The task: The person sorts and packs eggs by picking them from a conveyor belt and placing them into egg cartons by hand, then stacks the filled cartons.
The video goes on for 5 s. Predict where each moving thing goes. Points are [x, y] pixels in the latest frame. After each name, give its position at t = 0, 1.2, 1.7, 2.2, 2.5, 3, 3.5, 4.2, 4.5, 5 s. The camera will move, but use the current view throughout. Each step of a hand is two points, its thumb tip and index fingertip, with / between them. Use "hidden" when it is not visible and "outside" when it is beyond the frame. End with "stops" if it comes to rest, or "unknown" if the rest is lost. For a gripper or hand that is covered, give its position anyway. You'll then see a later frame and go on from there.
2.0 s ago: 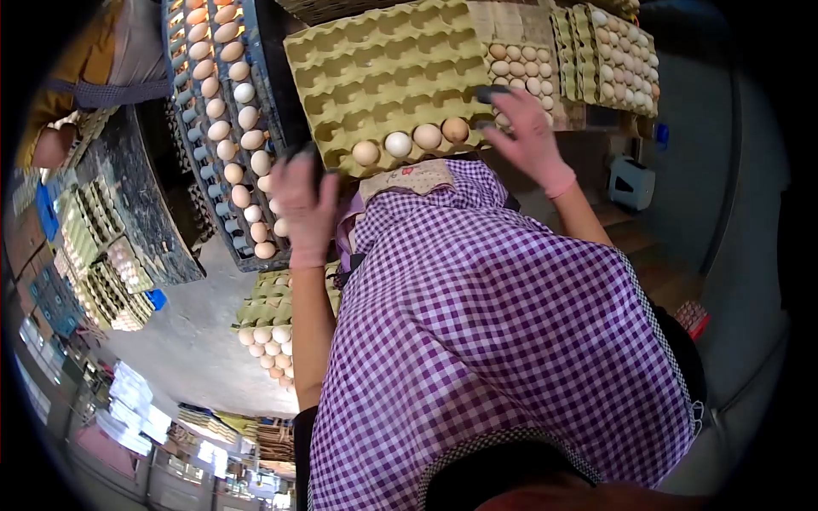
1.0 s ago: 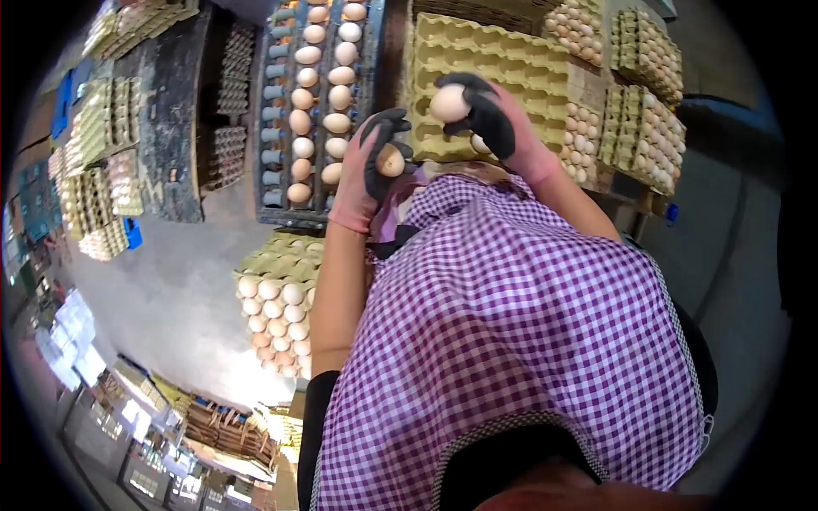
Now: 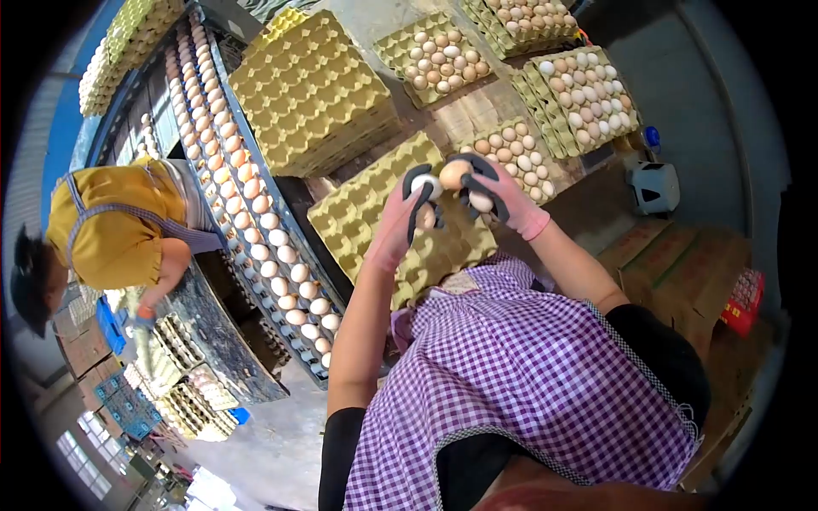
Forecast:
empty cardboard egg tray: [396, 224] [396, 224] [396, 224] [396, 224] [393, 217] [344, 176] [298, 112] [285, 112] [292, 124] [297, 118]
cream egg: [481, 199] [462, 58] [431, 87] [265, 307] [255, 281] [247, 277] stops
left hand: [426, 183]/[431, 170] [424, 15]/[407, 22] [438, 76]/[427, 58] [265, 300]/[256, 302] [255, 278]/[249, 283] [273, 240]/[285, 220] [325, 277]/[327, 262] [320, 257]/[318, 245] [329, 243]/[325, 232] [362, 201]/[349, 186]
right hand: [466, 175]/[453, 161] [458, 56]/[460, 48] [438, 105]/[442, 53] [423, 263]/[396, 235] [421, 263]/[397, 232] [396, 204]/[361, 196] [306, 111]/[281, 80] [310, 118]/[289, 102] [319, 131]/[303, 114] [390, 178]/[381, 159]

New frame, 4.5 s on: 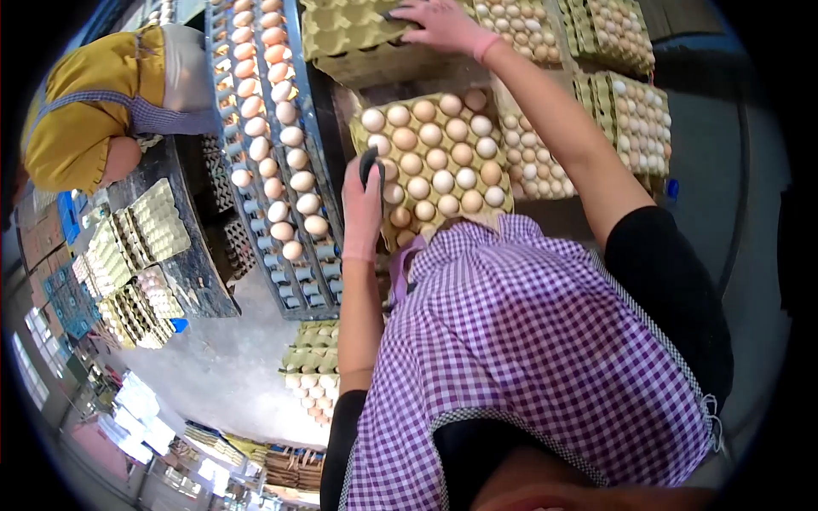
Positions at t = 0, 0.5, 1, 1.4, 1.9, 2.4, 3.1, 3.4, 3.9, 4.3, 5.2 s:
pale egg: [373, 120] hidden hidden hidden [253, 240] [263, 251] stops
beige egg: [450, 105] [450, 108] [431, 116] [414, 123] [245, 224] [251, 214] stops
pinkish egg: [476, 100] [472, 109] [468, 119] hidden hidden hidden hidden hidden hidden hidden hidden
pale egg: [378, 144] hidden hidden hidden hidden hidden hidden [364, 170] [324, 217] [300, 247] hidden
beige egg: [456, 129] [456, 129] [456, 129] hidden hidden hidden hidden [465, 128] [426, 138] [299, 236] hidden
white egg: [482, 125] hidden hidden hidden hidden hidden hidden [485, 150] hidden hidden hidden
left hand: [376, 165]/[370, 150] [417, 130]/[407, 109] [406, 149]/[395, 132] [388, 161]/[374, 147] [254, 243]/[249, 246] [270, 254]/[258, 257] [398, 156]/[390, 135] [371, 163]/[373, 144] [411, 177]/[403, 172] [295, 259]/[296, 254] [389, 180]/[362, 160]
right hand: [407, 38]/[396, 14] [453, 118]/[452, 96] [451, 104]/[438, 88] [431, 130]/[413, 111] [247, 224]/[232, 209] [237, 186]/[224, 174] [456, 148]/[458, 124] [471, 131]/[457, 119] [434, 148]/[416, 124] [303, 242]/[284, 219] [439, 118]/[444, 85]

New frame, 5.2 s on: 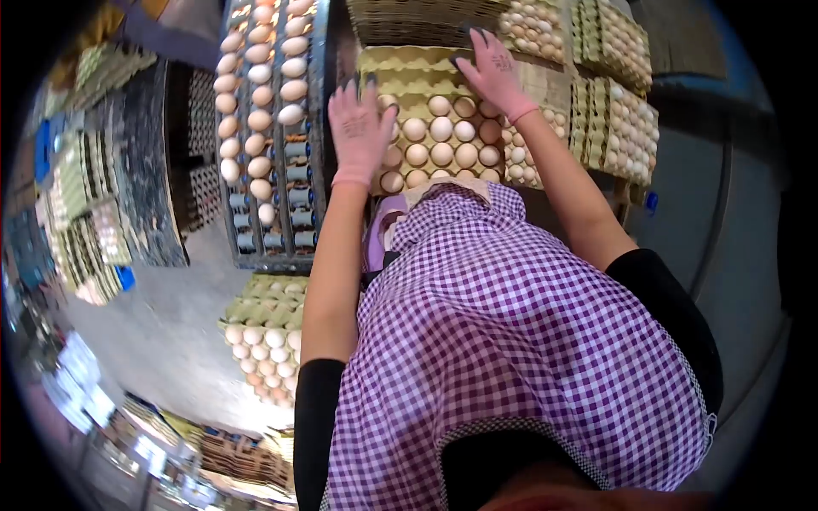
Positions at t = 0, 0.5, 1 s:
cream egg: [464, 107] [464, 108] [454, 80]
left hand: [389, 109]/[366, 83] [393, 117]/[393, 93] [415, 143]/[407, 128]
right hand: [454, 61]/[465, 33] [464, 120]/[469, 98] [456, 104]/[447, 82]

